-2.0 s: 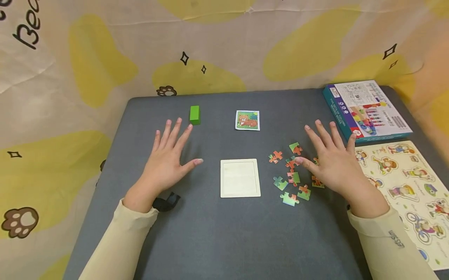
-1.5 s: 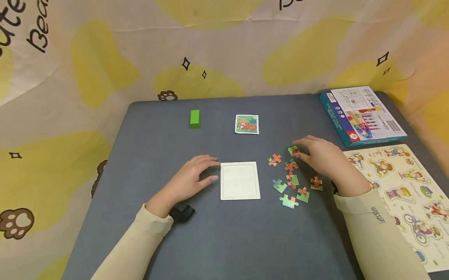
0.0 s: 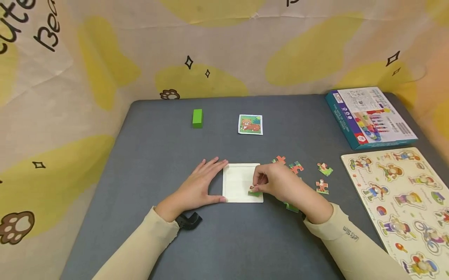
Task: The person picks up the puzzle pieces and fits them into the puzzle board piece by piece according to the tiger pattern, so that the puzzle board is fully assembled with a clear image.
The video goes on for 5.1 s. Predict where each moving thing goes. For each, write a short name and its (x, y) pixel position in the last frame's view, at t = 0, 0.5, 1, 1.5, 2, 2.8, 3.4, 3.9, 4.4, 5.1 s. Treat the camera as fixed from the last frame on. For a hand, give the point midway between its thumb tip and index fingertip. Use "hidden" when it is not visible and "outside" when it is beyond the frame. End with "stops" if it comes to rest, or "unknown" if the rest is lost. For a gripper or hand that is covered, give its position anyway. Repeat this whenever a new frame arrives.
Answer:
orange and teal edge puzzle piece: (296, 167) (296, 167) (296, 167) (295, 168) (297, 170) (258, 171) (250, 182) stops
right hand: (252, 190) (247, 194) (252, 192) (294, 168) (293, 170) (254, 174) (246, 179) (246, 180) (249, 183) (295, 166)

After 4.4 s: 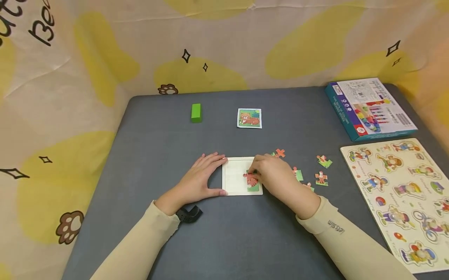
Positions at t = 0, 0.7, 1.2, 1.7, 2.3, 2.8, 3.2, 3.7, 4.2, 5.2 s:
orange and light green edge puzzle piece: (297, 174) (297, 174) (295, 176) (289, 165) (276, 155) (256, 166) (256, 166) (243, 174) (241, 187) (240, 189)
right hand: (249, 176) (294, 159) (294, 176) (285, 169) (270, 159) (256, 169) (251, 172) (241, 178) (239, 184) (245, 187)

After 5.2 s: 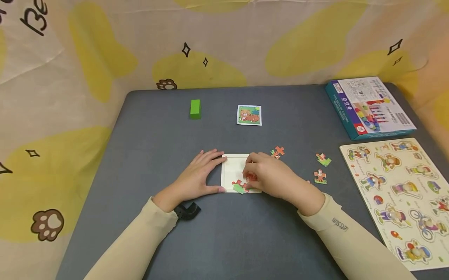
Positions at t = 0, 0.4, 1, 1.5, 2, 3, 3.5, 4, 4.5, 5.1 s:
mostly orange puzzle piece: (278, 152) (278, 152) (278, 152) (278, 152) (278, 152) (265, 158) (239, 171) stops
right hand: (244, 184) (243, 187) (251, 192) (255, 195) (258, 185) (261, 163) (237, 172) (238, 173) (252, 171) (275, 182)

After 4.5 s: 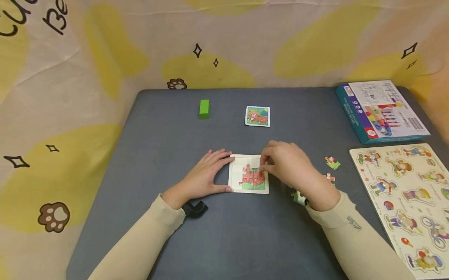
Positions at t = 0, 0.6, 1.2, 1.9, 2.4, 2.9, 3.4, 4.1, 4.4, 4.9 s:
green and blue corner puzzle piece: hidden (286, 181) (265, 159) (258, 164) stops
mostly green edge puzzle piece: (300, 198) (300, 198) (300, 198) (300, 198) (300, 198) (289, 198) (257, 159) (244, 162) stops
right hand: (260, 172) (283, 183) (260, 158) (254, 164) (282, 186) (287, 198) (256, 158) (246, 161) stops

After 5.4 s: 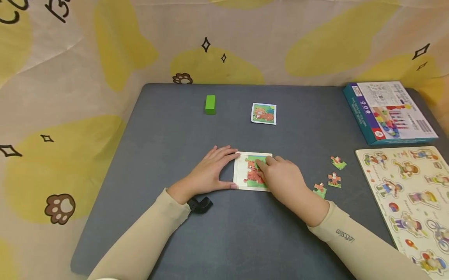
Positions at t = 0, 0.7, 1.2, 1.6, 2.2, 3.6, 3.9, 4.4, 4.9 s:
green corner puzzle piece with orange tab: (319, 191) (317, 193) (272, 169) (257, 162) (249, 159) (243, 161) stops
right hand: (257, 169) (314, 196) (273, 174) (250, 167) (243, 158) (244, 170) (250, 170) (330, 185) (328, 188)

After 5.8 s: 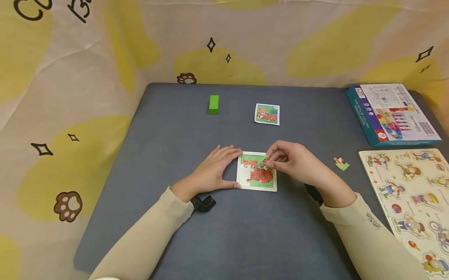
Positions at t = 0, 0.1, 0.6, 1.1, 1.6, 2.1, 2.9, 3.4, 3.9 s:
tiger face edge puzzle piece: (265, 163) (260, 164) (247, 166) stops
green, white and orange corner puzzle piece: (341, 163) (341, 163) (341, 163) (341, 163) (341, 163) (336, 168) (257, 167) (243, 176) (242, 181)
right hand: (266, 165) (260, 165) (246, 168) (244, 170) (261, 166) (335, 169) (258, 170) (243, 177) (241, 181)

